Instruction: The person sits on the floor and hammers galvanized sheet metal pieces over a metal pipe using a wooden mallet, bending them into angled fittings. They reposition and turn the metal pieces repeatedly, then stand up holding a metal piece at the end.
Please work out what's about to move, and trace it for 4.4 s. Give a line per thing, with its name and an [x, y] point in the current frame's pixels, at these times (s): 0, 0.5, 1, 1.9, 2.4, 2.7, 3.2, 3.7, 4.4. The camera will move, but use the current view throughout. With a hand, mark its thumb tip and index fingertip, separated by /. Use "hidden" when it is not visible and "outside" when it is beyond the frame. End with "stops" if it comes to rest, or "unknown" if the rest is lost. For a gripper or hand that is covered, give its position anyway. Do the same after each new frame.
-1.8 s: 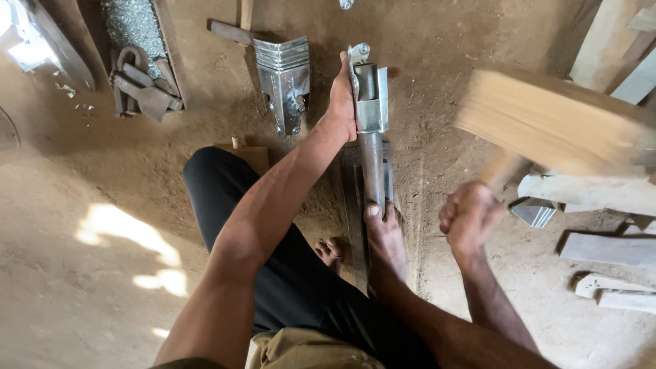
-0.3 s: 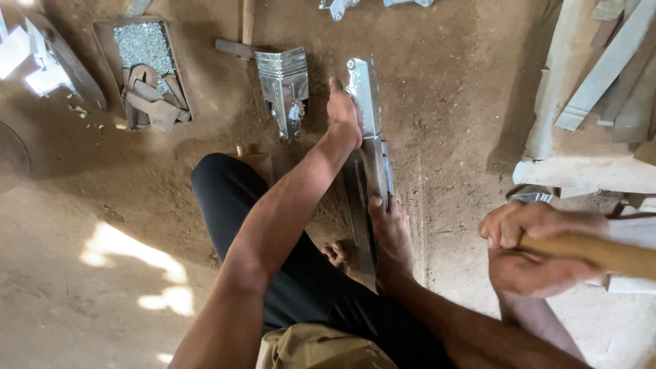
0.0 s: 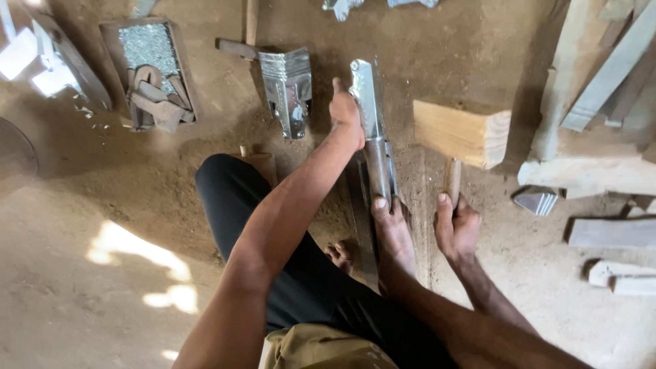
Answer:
wooden mallet: [461, 133] [566, 117] [537, 101] [414, 128] [408, 133] [435, 129] [430, 118] [474, 88] [461, 133]
galvanized sheet metal fitting: [366, 98] [368, 94] [366, 94] [389, 30] [477, 225] stops
galvanized sheet metal fitting: hidden hidden hidden hidden [289, 97] [282, 112] [287, 123] [371, 124] [360, 124]
left hand: [334, 78]/[360, 92] [337, 72]/[398, 88] [341, 67]/[380, 97] outside [303, 83]/[235, 49] [299, 116]/[233, 83] [302, 132]/[236, 96] [381, 82]/[347, 73] [317, 48]/[354, 75]
right hand: [437, 195]/[431, 210] [499, 209]/[485, 213] [465, 189]/[450, 200] [417, 190]/[426, 203] [413, 190]/[422, 202] [427, 190]/[428, 203] [433, 193]/[433, 208] [475, 181]/[466, 190] [448, 157]/[442, 171]

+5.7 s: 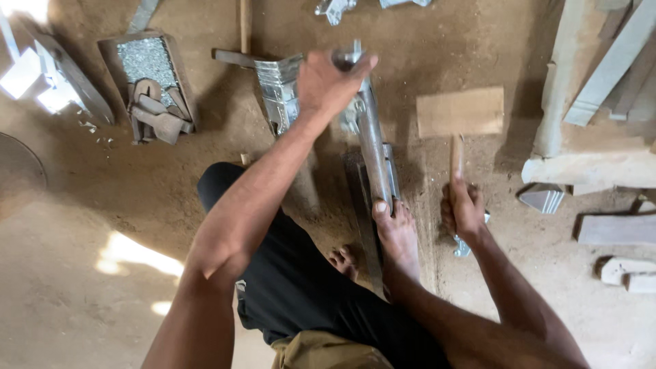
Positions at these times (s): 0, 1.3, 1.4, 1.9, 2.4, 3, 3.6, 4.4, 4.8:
wooden mallet: [460, 113] [576, 202] [434, 133] [581, 153] [474, 115] [633, 223] [453, 132] [471, 125] [403, 99]
galvanized sheet metal fitting: [352, 92] [367, 100] [362, 96] [364, 99] [362, 98] [365, 95] [367, 94] [369, 93] [363, 78]
left hand: [374, 68]/[350, 73] [322, 79]/[357, 89] [326, 72]/[361, 88] [338, 64]/[393, 78] [324, 80]/[376, 94] [336, 74]/[374, 85] [324, 70]/[372, 88] [344, 69]/[382, 91] [338, 72]/[379, 76]
right hand: [458, 173]/[450, 197] [479, 213]/[462, 220] [458, 191]/[447, 210] [462, 188]/[451, 199] [464, 185]/[456, 204] [513, 231]/[490, 233] [444, 201]/[442, 215] [456, 182]/[456, 183] [434, 176]/[429, 188]

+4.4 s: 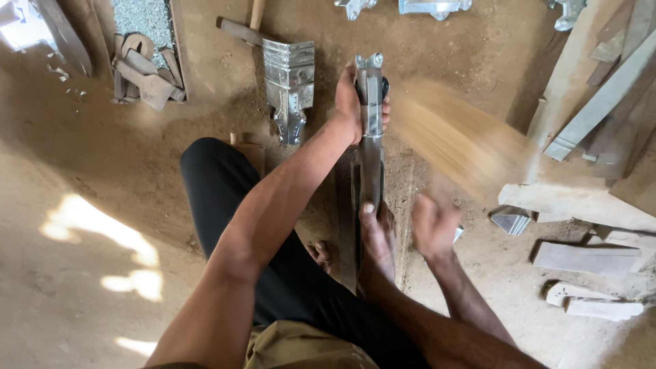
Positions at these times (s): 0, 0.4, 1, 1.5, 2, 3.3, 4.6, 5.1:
wooden mallet: [461, 141] [403, 106] [408, 157] [466, 147] [430, 108] [533, 131] [585, 205] [578, 289]
galvanized sheet metal fitting: [370, 94] [367, 78] [487, 208] stops
galvanized sheet metal fitting: hidden hidden hidden [367, 145] [364, 130] [370, 107] stops
left hand: [348, 66]/[383, 95] [342, 68]/[382, 80] [331, 83]/[261, 44] [382, 135]/[337, 85] [323, 55]/[334, 85] [341, 31]/[400, 65] [341, 77]/[348, 86] [328, 76]/[351, 97]
right hand: [440, 193]/[439, 194] [420, 185]/[414, 195] [405, 212]/[414, 228] [436, 198]/[430, 202] [440, 168]/[432, 186] [448, 159]/[435, 163] [524, 260]/[510, 247] [511, 270]/[493, 264]

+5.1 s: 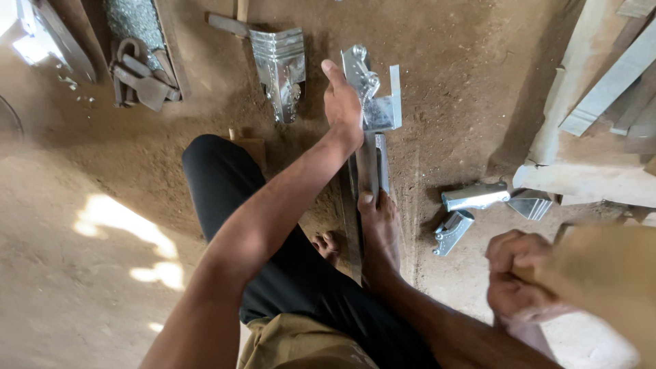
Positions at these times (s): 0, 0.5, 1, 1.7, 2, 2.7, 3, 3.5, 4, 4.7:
wooden mallet: [605, 282] [465, 175] [554, 133] [550, 121] [423, 125] [455, 131] [530, 120] [554, 120] [510, 162] [422, 135]
galvanized sheet metal fitting: [372, 92] [367, 86] [363, 86] [360, 88] [362, 78] [365, 86] [363, 88] [364, 88] [364, 85] [375, 2]
left hand: [325, 61]/[353, 80] [326, 59]/[358, 78] [336, 52]/[390, 70] [325, 55]/[384, 73] [334, 58]/[370, 69] [337, 56]/[374, 73] [331, 57]/[393, 80] [338, 55]/[378, 85] [341, 61]/[384, 88] [405, 2]/outside
right hand: [527, 260]/[507, 254] [445, 210]/[439, 214] [458, 193]/[441, 204] [472, 200]/[462, 204] [424, 201]/[423, 213] [436, 200]/[432, 208] [469, 215]/[460, 223] [456, 197]/[442, 209] [434, 194]/[425, 200] [416, 196]/[424, 215]

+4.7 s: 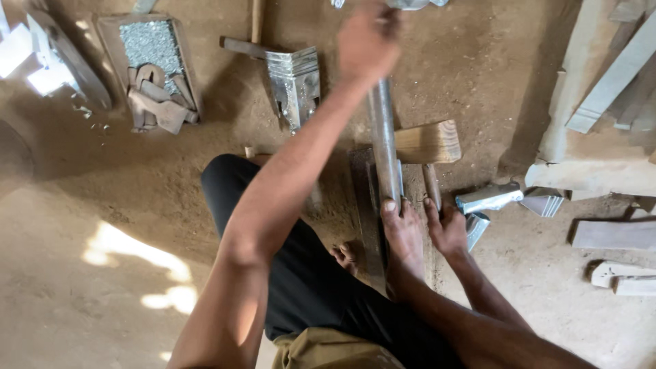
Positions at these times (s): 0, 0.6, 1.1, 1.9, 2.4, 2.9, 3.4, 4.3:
wooden mallet: [426, 142] [422, 144] [404, 145] [455, 131] [483, 177] [445, 110] [458, 56] [431, 79]
galvanized sheet metal fitting: [387, 21] [523, 63] [496, 179] [507, 205] stops
galvanized sheet metal fitting: hidden hidden hidden [289, 113] [379, 137] [372, 128] [368, 121] [369, 119]
left hand: [409, 19]/[395, 9] [470, 73]/[504, 25] [477, 189]/[488, 158] [298, 113]/[240, 77] [389, 106]/[343, 77] [323, 58]/[341, 86] [325, 43]/[378, 76] [329, 42]/[392, 63]
right hand: [426, 202]/[435, 220] [421, 202]/[425, 212] [416, 204]/[418, 209] [449, 198]/[451, 209] [482, 239]/[476, 248] [449, 161]/[445, 171] [456, 149]/[446, 163] [436, 145]/[432, 164]

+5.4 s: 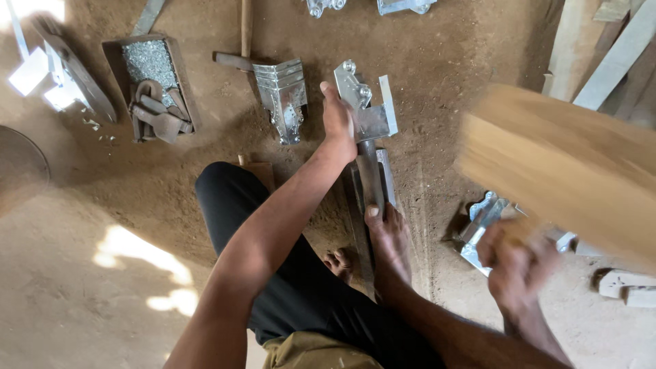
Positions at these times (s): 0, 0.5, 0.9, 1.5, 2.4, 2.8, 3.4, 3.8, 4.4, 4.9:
wooden mallet: [564, 169] [561, 203] [480, 168] [476, 121] [473, 177] [460, 134] [548, 110] [423, 122] [423, 149] [483, 152]
galvanized sheet metal fitting: [365, 103] [365, 108] [365, 108] [364, 107] [363, 102] [359, 103] [364, 103] [360, 74] [447, 228] [447, 228]
galvanized sheet metal fitting: hidden hidden hidden hidden hidden hidden hidden hidden [291, 101] [372, 147]
left hand: [321, 86]/[341, 88] [324, 87]/[354, 99] [336, 84]/[374, 92] [334, 88]/[365, 91] [334, 86]/[367, 97] [327, 79]/[378, 89] [335, 69]/[379, 100] [327, 36]/[371, 50] [312, 93]/[242, 61] [384, 139]/[341, 94]
right hand: [502, 237]/[485, 245] [483, 219]/[469, 232] [468, 204]/[447, 208] [457, 177]/[448, 199] [435, 210]/[431, 211] [444, 203]/[440, 215] [461, 201]/[447, 209] [420, 191]/[423, 203] [422, 211]/[420, 229] [461, 211]/[465, 226]

